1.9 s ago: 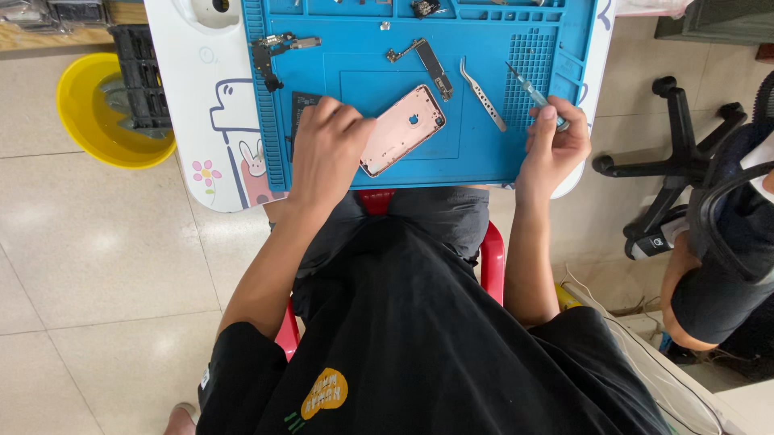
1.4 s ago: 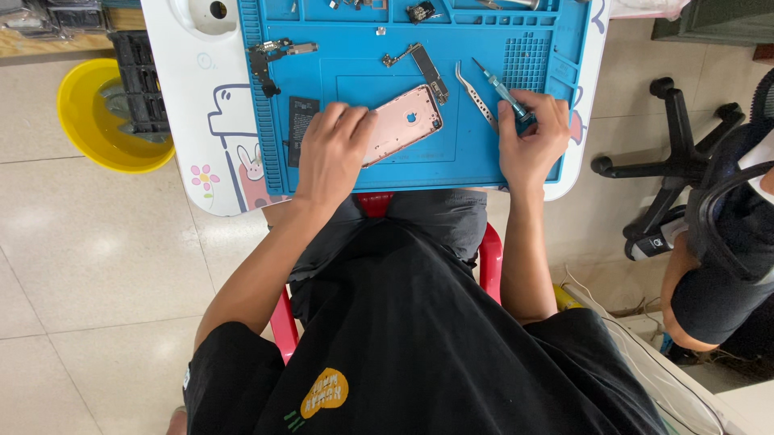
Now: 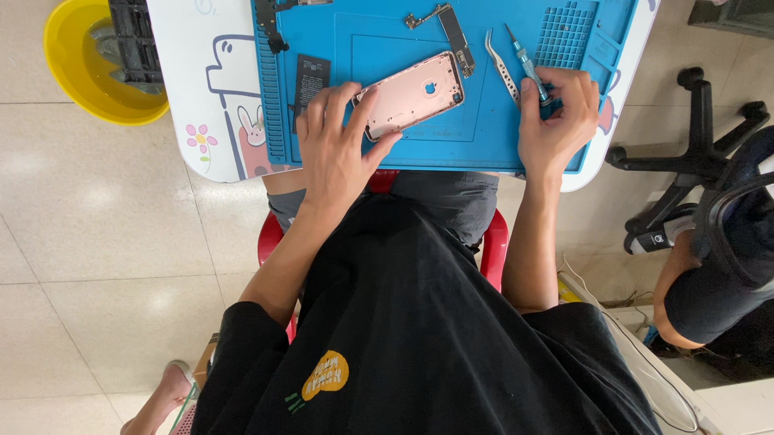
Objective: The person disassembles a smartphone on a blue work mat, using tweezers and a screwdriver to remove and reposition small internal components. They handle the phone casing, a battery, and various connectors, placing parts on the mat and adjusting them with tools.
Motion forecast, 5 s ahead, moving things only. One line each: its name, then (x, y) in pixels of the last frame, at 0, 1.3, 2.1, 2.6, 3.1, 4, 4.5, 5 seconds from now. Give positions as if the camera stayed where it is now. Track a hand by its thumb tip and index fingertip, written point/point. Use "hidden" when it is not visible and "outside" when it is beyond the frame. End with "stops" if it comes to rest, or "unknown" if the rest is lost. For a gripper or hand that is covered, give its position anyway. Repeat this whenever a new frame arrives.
light blue precision screwdriver: (528, 66) (540, 59) (549, 35) stops
curved metal tweezers: (503, 71) (503, 71) (501, 45) (505, 41) (523, 44) (544, 164) (519, 170) (516, 175)
small black phone speaker module: outside outside outside outside outside (476, 140) (478, 160) (480, 167)
left hand: (400, 126)/(372, 92) (400, 127)/(375, 86) outside outside outside (472, 158)/(472, 112) (475, 172)/(473, 136) (476, 177)/(476, 142)
right hand: (530, 78)/(536, 79) (543, 73)/(552, 72) (498, 41)/(505, 42) (502, 36)/(509, 37) (517, 38)/(518, 38) (552, 178)/(565, 147) (533, 174)/(543, 156) (532, 178)/(541, 159)

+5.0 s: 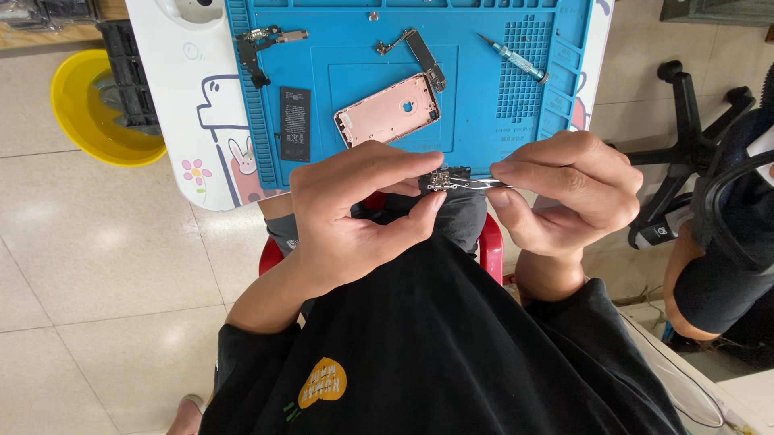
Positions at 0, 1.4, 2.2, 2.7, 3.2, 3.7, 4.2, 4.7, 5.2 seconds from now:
curved metal tweezers: (484, 184) (464, 136) (456, 153) (454, 152) stops
small black phone speaker module: (444, 180) (426, 125) (427, 127) (425, 127) (423, 128) stops
left hand: (443, 189)/(436, 159) (429, 134)/(424, 112) (433, 138)/(410, 133) (430, 136)/(409, 135) (429, 137)/(408, 136) (429, 139)/(410, 139) (427, 140)/(409, 127) (426, 138)/(420, 129) (427, 144)/(416, 127)
right hand: (496, 185)/(503, 167) (469, 133)/(471, 132) (461, 154)/(469, 152) (460, 152)/(466, 152) (457, 152)/(463, 151) stops

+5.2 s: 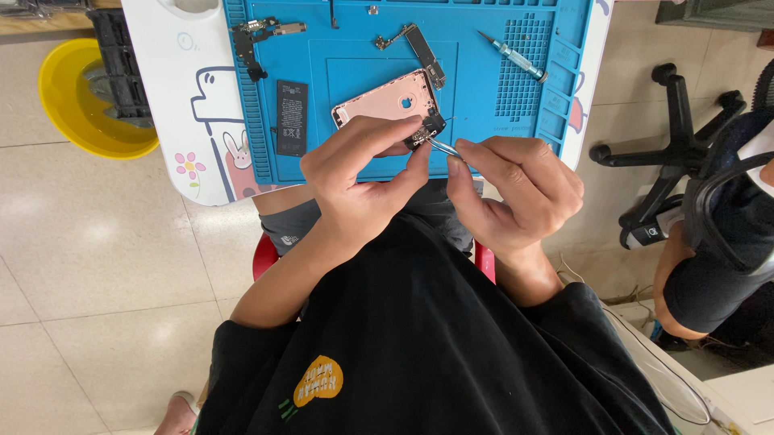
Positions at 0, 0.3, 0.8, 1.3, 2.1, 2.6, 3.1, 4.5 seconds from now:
curved metal tweezers: (450, 150) (450, 149) (450, 145) (447, 149) (447, 148) (453, 147) (493, 131) (453, 162)
left hand: (429, 140)/(418, 123) (431, 142)/(420, 124) (430, 141)/(417, 123) (427, 141)/(417, 124) (428, 142)/(418, 125) (424, 139)/(414, 123) (432, 167)/(415, 124) (432, 165)/(406, 129)
right hand: (458, 148)/(460, 149) (459, 147)/(459, 150) (456, 146)/(457, 146) (454, 147)/(456, 149) (454, 144)/(454, 147) (460, 147)/(460, 150) (489, 137)/(483, 116) (454, 159)/(466, 160)

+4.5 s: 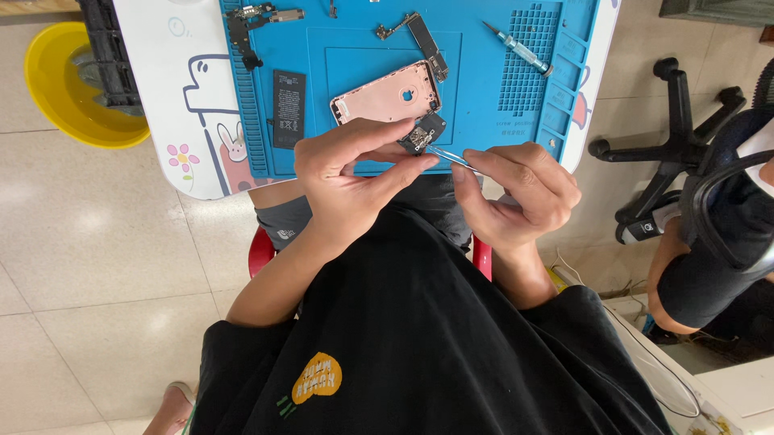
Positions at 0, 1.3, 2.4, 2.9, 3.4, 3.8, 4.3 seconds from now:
light blue precision screwdriver: (520, 50) (520, 50) (520, 50) (520, 50) (520, 50) (530, 54) (536, 45)
curved metal tweezers: (457, 160) (457, 161) (520, 132) (518, 136) (530, 143) (566, 152) (584, 157)
small black phone speaker module: (422, 133) (423, 135) outside outside stops
left hand: (436, 163)/(410, 125) (435, 163)/(411, 128) outside outside outside (501, 72)/(527, 57) (496, 55)/(524, 40)
right hand: (459, 157)/(471, 159) (457, 158)/(469, 161) (507, 123)/(506, 120) (502, 125)/(504, 122) (518, 134)/(520, 131) (556, 145)/(554, 140) (576, 154)/(577, 149)

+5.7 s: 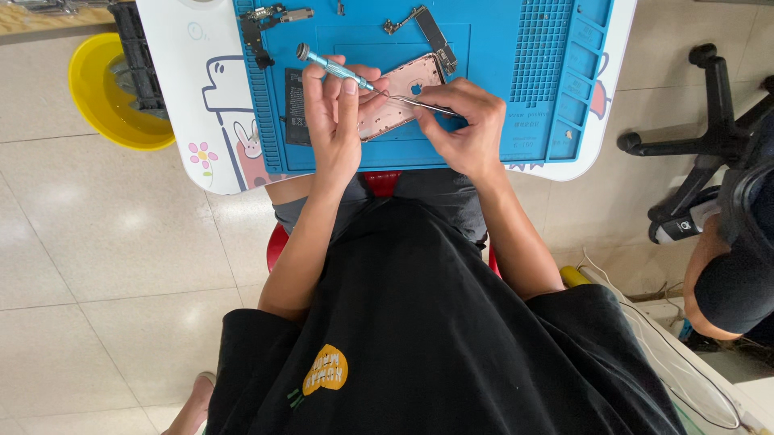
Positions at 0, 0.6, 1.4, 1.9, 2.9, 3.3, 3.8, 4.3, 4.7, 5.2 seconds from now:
light blue precision screwdriver: (337, 70) (342, 69) (344, 70) (346, 71) (344, 70) (333, 69) (422, 146) (435, 163) (470, 122) (458, 122)
curved metal tweezers: (429, 106) (429, 106) (430, 106) (429, 106) (428, 107) (493, 74) (496, 67) stops
left hand: (351, 83)/(348, 64) (356, 83)/(350, 63) (357, 85)/(354, 65) (361, 84)/(356, 67) (357, 85)/(352, 64) (348, 85)/(343, 64) (416, 127)/(421, 126) (416, 146)/(439, 143) (393, 142)/(359, 83) (380, 132)/(358, 101)
right hand: (417, 103)/(417, 99) (417, 103)/(417, 99) (416, 104)/(417, 98) (414, 104)/(416, 99) (415, 106)/(416, 100) (480, 63)/(484, 61) (441, 209)/(459, 131) (425, 159)/(429, 151) (473, 133)/(482, 129) (456, 130)/(462, 119)

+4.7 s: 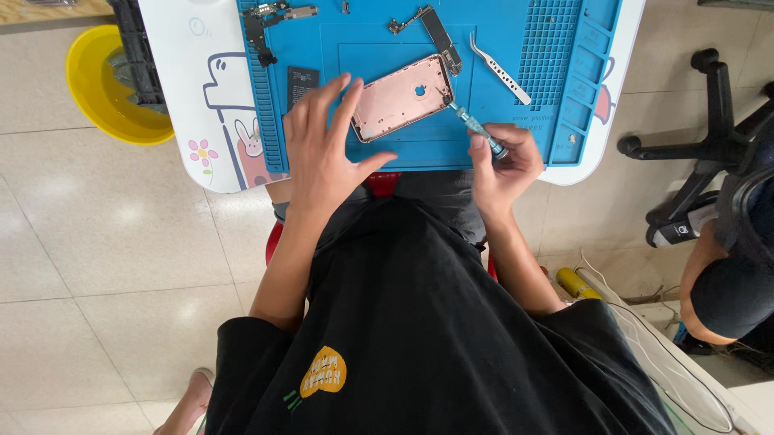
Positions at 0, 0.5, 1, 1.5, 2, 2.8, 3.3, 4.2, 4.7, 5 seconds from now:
pink phone back casing: (400, 98) (402, 96) (418, 84) stops
light blue precision screwdriver: (473, 124) (462, 124) (430, 129) (417, 127) stops
left hand: (395, 143)/(362, 83) (382, 133)/(361, 101) (409, 135)/(377, 123) stops
right hand: (476, 135)/(485, 132) (459, 132)/(465, 122) (432, 132)/(433, 125) (420, 130)/(424, 126) stops

